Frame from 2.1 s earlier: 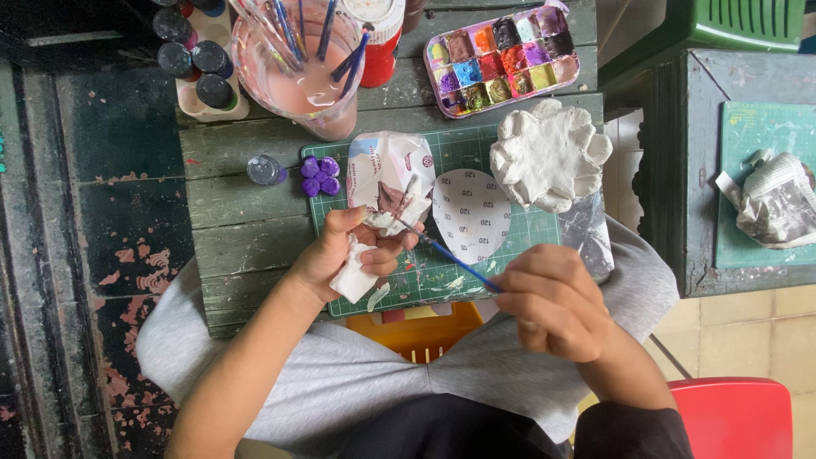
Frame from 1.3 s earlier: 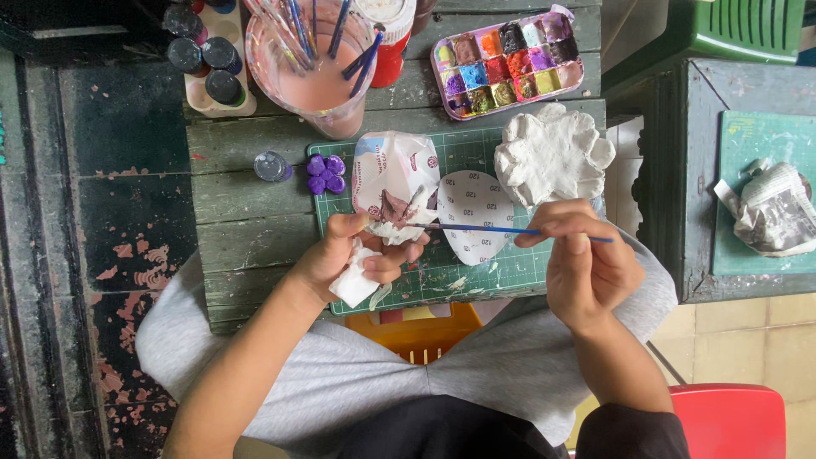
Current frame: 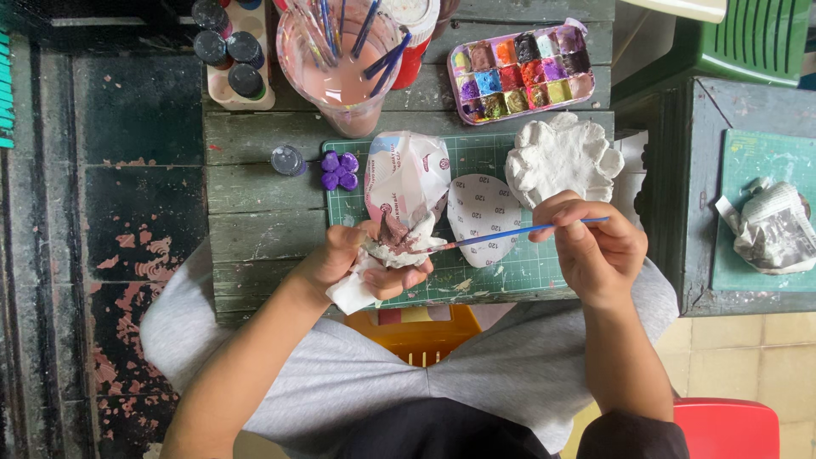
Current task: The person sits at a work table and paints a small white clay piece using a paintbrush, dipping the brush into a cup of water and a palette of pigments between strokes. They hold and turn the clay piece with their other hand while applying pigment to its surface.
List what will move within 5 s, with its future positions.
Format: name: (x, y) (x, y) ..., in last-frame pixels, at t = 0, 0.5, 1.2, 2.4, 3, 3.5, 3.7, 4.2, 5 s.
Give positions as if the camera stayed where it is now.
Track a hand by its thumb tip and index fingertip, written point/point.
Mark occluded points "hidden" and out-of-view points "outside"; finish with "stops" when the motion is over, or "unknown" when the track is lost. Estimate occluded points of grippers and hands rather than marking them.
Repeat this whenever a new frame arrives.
small white and brown clay flower: (404, 242) (409, 219) (409, 210) (400, 212) (403, 238) (405, 222) (411, 214) (438, 298) (438, 327)
thin blue paintbrush: (515, 232) (510, 258) (502, 261) (502, 249) (529, 233) (535, 286) (567, 250) (481, 234) (455, 270)
white tissue: (353, 287) (359, 277) (363, 270) (358, 274) (355, 284) (359, 276) (362, 274) (379, 273) (384, 285)
left hand: (340, 227)/(425, 260) (370, 212)/(425, 241) (376, 207)/(427, 228) (364, 207)/(422, 236) (363, 227)/(423, 259) (369, 215)/(425, 244) (370, 212)/(427, 240) (398, 310)/(432, 280) (400, 336)/(444, 292)
right hand: (570, 224)/(559, 221) (591, 283)/(581, 274) (548, 282)/(546, 277) (571, 270)/(560, 258) (602, 236)/(582, 226) (582, 314)/(572, 296) (608, 285)/(597, 266) (483, 332)/(491, 283) (480, 350)/(483, 324)

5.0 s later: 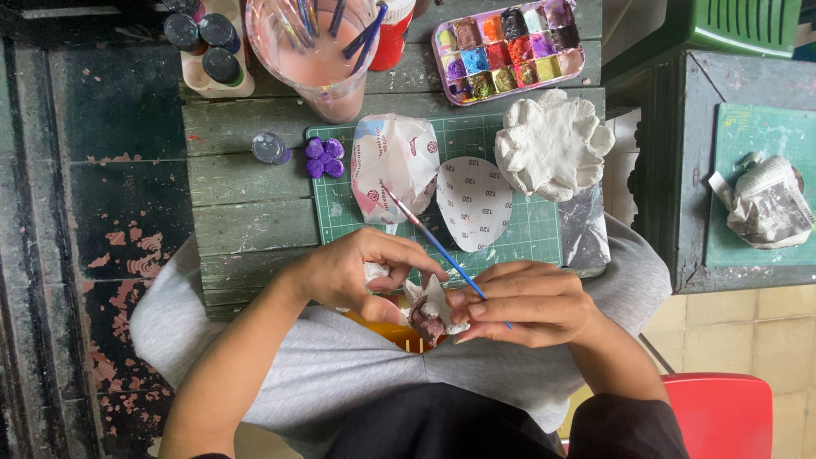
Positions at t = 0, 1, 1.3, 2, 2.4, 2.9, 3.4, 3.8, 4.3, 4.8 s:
small white and brown clay flower: (431, 312) (457, 248) (450, 240) (431, 197) (439, 200) (422, 187) stops
thin blue paintbrush: (446, 255) (492, 170) (489, 168) (627, 96) (369, 16) outside (517, 9) (511, 11) outside outside
white tissue: (376, 273) (371, 279) (370, 281) (361, 256) (364, 254) (358, 248) stops
left hand: (393, 323)/(437, 278) (422, 265)/(421, 244) (418, 261)/(413, 240) (401, 220)/(401, 202) (409, 216)/(411, 201) (393, 202)/(399, 191) stops
right hand: (474, 334)/(475, 308) (502, 252)/(509, 192) (493, 248)/(500, 188) (637, 102)/(620, 73) (353, 13)/(358, 7) outside outside outside outside outside

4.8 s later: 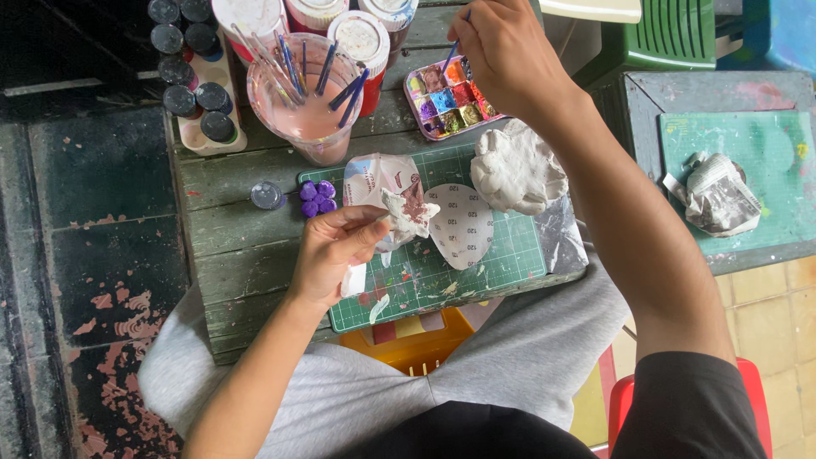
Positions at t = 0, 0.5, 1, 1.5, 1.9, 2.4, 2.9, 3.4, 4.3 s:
right hand: (463, 21)/(464, 41) (472, 22)/(470, 43) (475, 27)/(468, 41) (473, 46)/(468, 52) (471, 48)/(469, 53) (471, 45)/(466, 49) (470, 45)/(465, 48) (475, 44)/(469, 47) (469, 38)/(472, 42)

